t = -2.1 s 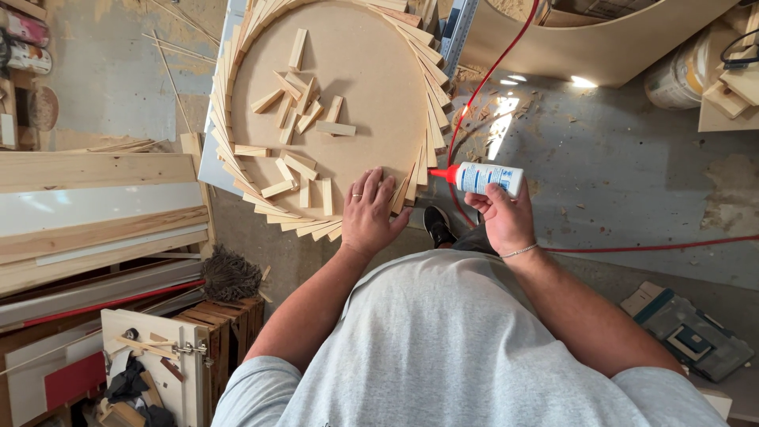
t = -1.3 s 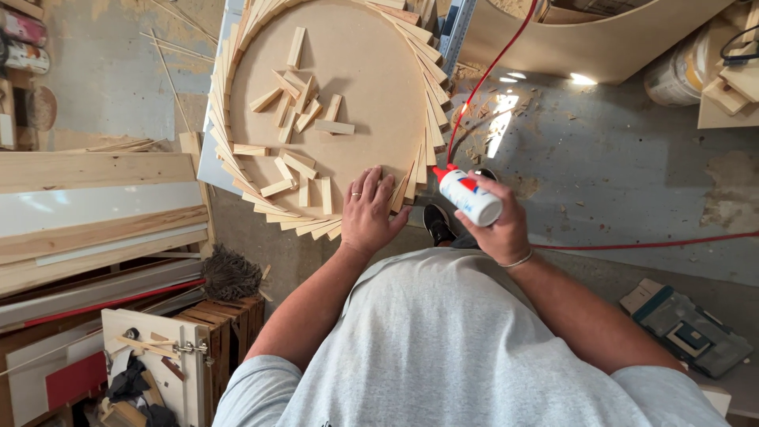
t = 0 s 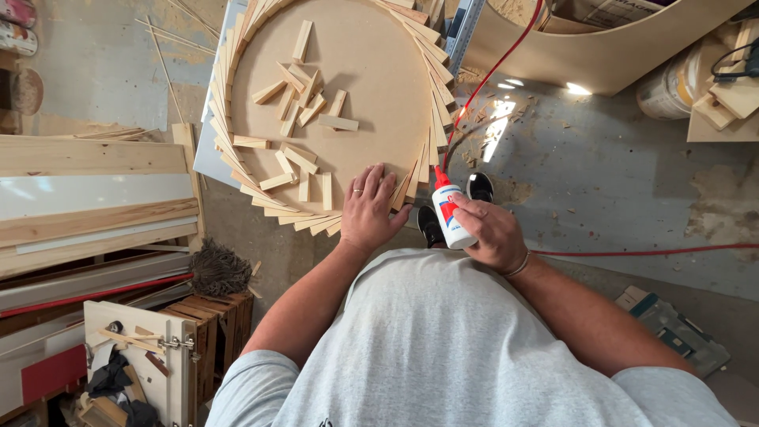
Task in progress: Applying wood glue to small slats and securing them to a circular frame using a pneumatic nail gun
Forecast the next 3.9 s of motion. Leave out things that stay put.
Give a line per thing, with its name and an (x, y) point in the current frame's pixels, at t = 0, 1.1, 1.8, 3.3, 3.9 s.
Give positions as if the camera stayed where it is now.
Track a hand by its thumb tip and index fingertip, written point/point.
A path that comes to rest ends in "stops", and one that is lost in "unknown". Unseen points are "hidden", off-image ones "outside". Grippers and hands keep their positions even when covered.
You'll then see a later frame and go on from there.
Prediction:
white glue bottle with red nozzle: (453, 213) (478, 184) (489, 171) (323, 157) (323, 157)
small wooden slat: (339, 122) (339, 122) (339, 122) (388, 132) (431, 153)
left hand: (409, 210)/(393, 176) (408, 207)/(393, 174) (427, 209)/(407, 173) (386, 205)/(368, 199) (412, 158)/(416, 153)
right hand: (454, 225)/(453, 211) (471, 198)/(493, 172) (513, 170)/(493, 179) (405, 134)/(400, 127) (495, 177)/(493, 196)

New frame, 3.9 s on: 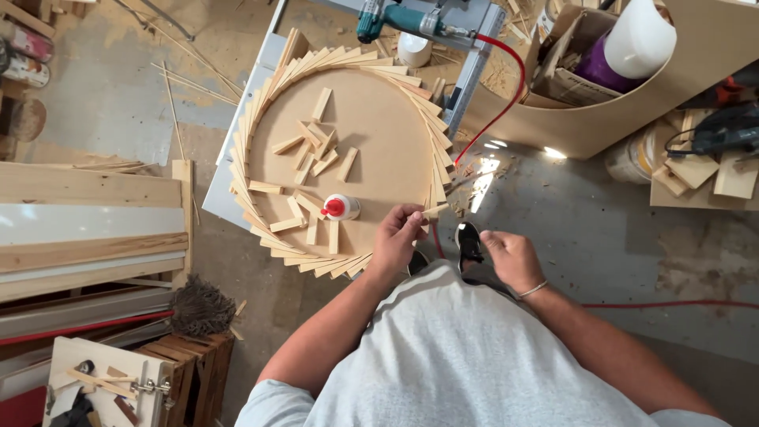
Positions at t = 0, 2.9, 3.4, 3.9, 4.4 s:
small wooden slat: (434, 211) (443, 194) (447, 212) (459, 195) (452, 191)
left hand: (416, 214)/(420, 209) outside/(358, 394) (425, 210)/(415, 209) (436, 188)/(427, 181) (436, 183)/(429, 180)
right hand: (488, 234)/(487, 251) (454, 187)/(452, 193) (460, 202)/(459, 208) (471, 186)/(472, 193) (465, 182)/(466, 188)

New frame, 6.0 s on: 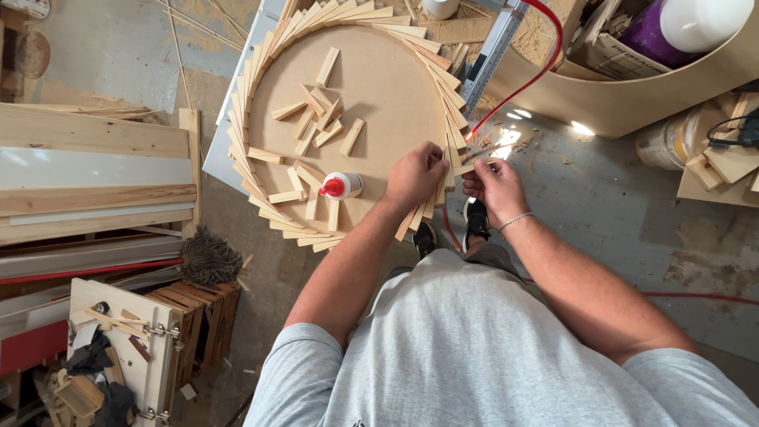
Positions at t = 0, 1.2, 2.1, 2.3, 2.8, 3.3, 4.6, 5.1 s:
small wooden slat: (464, 168) (470, 168) (470, 169) (473, 165) (460, 165) (461, 168) (469, 167) (468, 152)
right hand: (479, 161)/(480, 164) (464, 166)/(462, 177) (468, 166)/(463, 178) (460, 167)/(458, 176) (468, 162)/(458, 175) (461, 162)/(454, 174) (448, 178)/(448, 177) (518, 17)/(518, 50)

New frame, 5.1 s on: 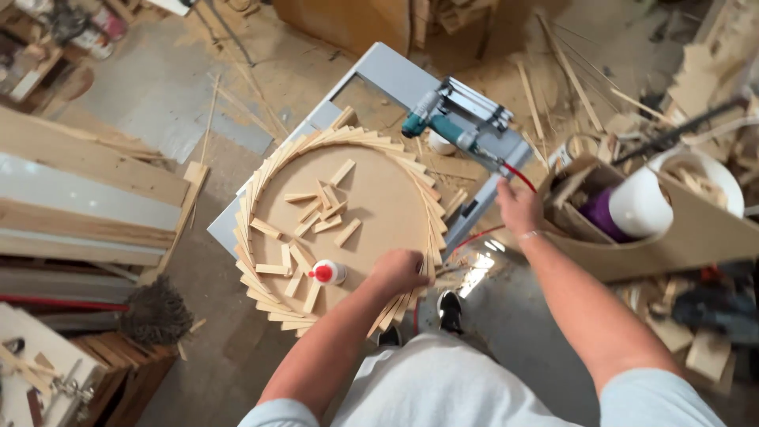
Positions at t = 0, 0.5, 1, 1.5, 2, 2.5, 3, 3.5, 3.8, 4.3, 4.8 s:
teal and silver pneumatic nail gun: (446, 125) (431, 110) (492, 126) (527, 355) (451, 372) (437, 349) (436, 348) (436, 347) stops
red air hose: (519, 176) (516, 204) (513, 235) (466, 299) (516, 337) (506, 322) (497, 318) (495, 313) (493, 311) stops
right hand: (499, 180)/(496, 202) (433, 136)/(447, 117) (489, 148)/(501, 130) (505, 358)/(530, 359) (447, 374)/(453, 356) (433, 355)/(441, 336) (434, 346)/(439, 333) (431, 345)/(437, 333) stops

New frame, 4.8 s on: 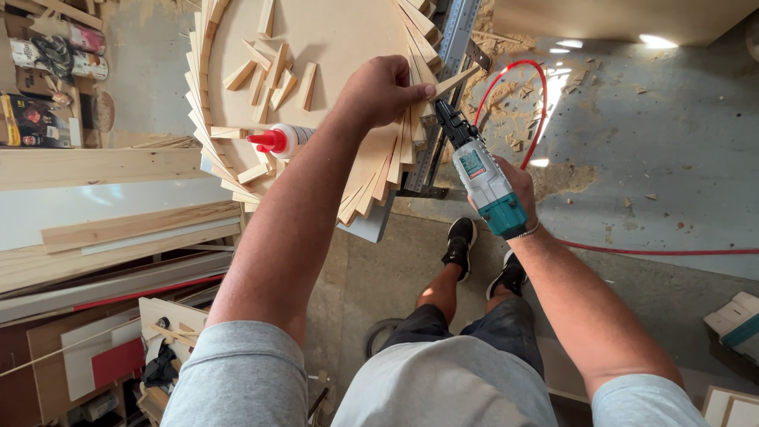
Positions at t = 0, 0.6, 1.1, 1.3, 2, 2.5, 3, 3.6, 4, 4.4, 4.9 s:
small wooden slat: (454, 81) (455, 78) (452, 81) (452, 79) (456, 82) (458, 80) (455, 80) (457, 61) (459, 62) (457, 59) (462, 67)
teal and silver pneumatic nail gun: (483, 178) (484, 176) (513, 233) (524, 251) (547, 255) (566, 214) (630, 107) outside outside outside (629, 20)
red air hose: (544, 93) (542, 93) (558, 134) (566, 149) (578, 154) (526, 129) (535, 116) (527, 21) (526, 14) (524, 19) (503, 59)
left hand: (434, 91)/(396, 91) (432, 91)/(399, 93) (425, 85)/(396, 91) (422, 72)/(407, 93) (435, 91)/(407, 99) (437, 90)/(413, 93) (422, 68)/(418, 79) (444, 85)/(422, 50) (440, 87)/(426, 57) (444, 81)/(420, 49) (429, 79)/(411, 71)
right hand: (476, 184)/(478, 161) (469, 181)/(482, 187) (502, 240)/(512, 230) (513, 259)/(525, 248) (531, 265)/(548, 248) (544, 243)/(571, 232) (592, 137)/(607, 151) (614, 15)/(646, 27) outside/(648, 7) (608, 13)/(639, 26) (618, 59)/(638, 68)

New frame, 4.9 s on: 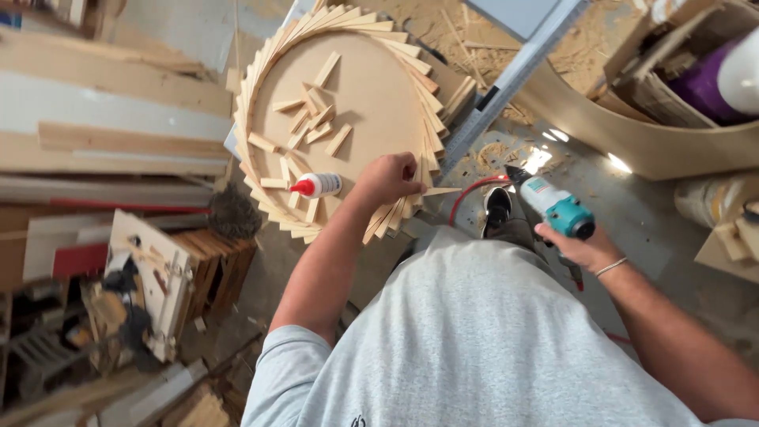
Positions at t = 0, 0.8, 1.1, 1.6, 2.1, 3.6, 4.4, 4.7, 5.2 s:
small wooden slat: (442, 191) (438, 192) (436, 193) (438, 191) (438, 190) (438, 191) (442, 192) (454, 201) (464, 200)
teal and silver pneumatic nail gun: (553, 204) (433, 270) (430, 264) (430, 258) (431, 255) (484, 312) (544, 252) (554, 233) (556, 236)
red air hose: (474, 186) (496, 236) (490, 226) (490, 226) (489, 222) (502, 251) (472, 199) (496, 198) (498, 200)
left hand: (419, 190)/(409, 177) (420, 193)/(403, 182) (419, 191)/(400, 181) (420, 190)/(401, 178) (420, 189)/(402, 176) (425, 204)/(410, 184) (425, 191)/(406, 187) (447, 204)/(438, 189) (451, 193)/(443, 190)
right hand: (535, 228)/(549, 232) (433, 270)/(433, 260) (428, 260)/(432, 249) (425, 255)/(430, 245) (424, 253)/(431, 243) (480, 313)/(486, 315) (522, 267)/(544, 268) (530, 252)/(550, 253) (531, 258)/(551, 263)

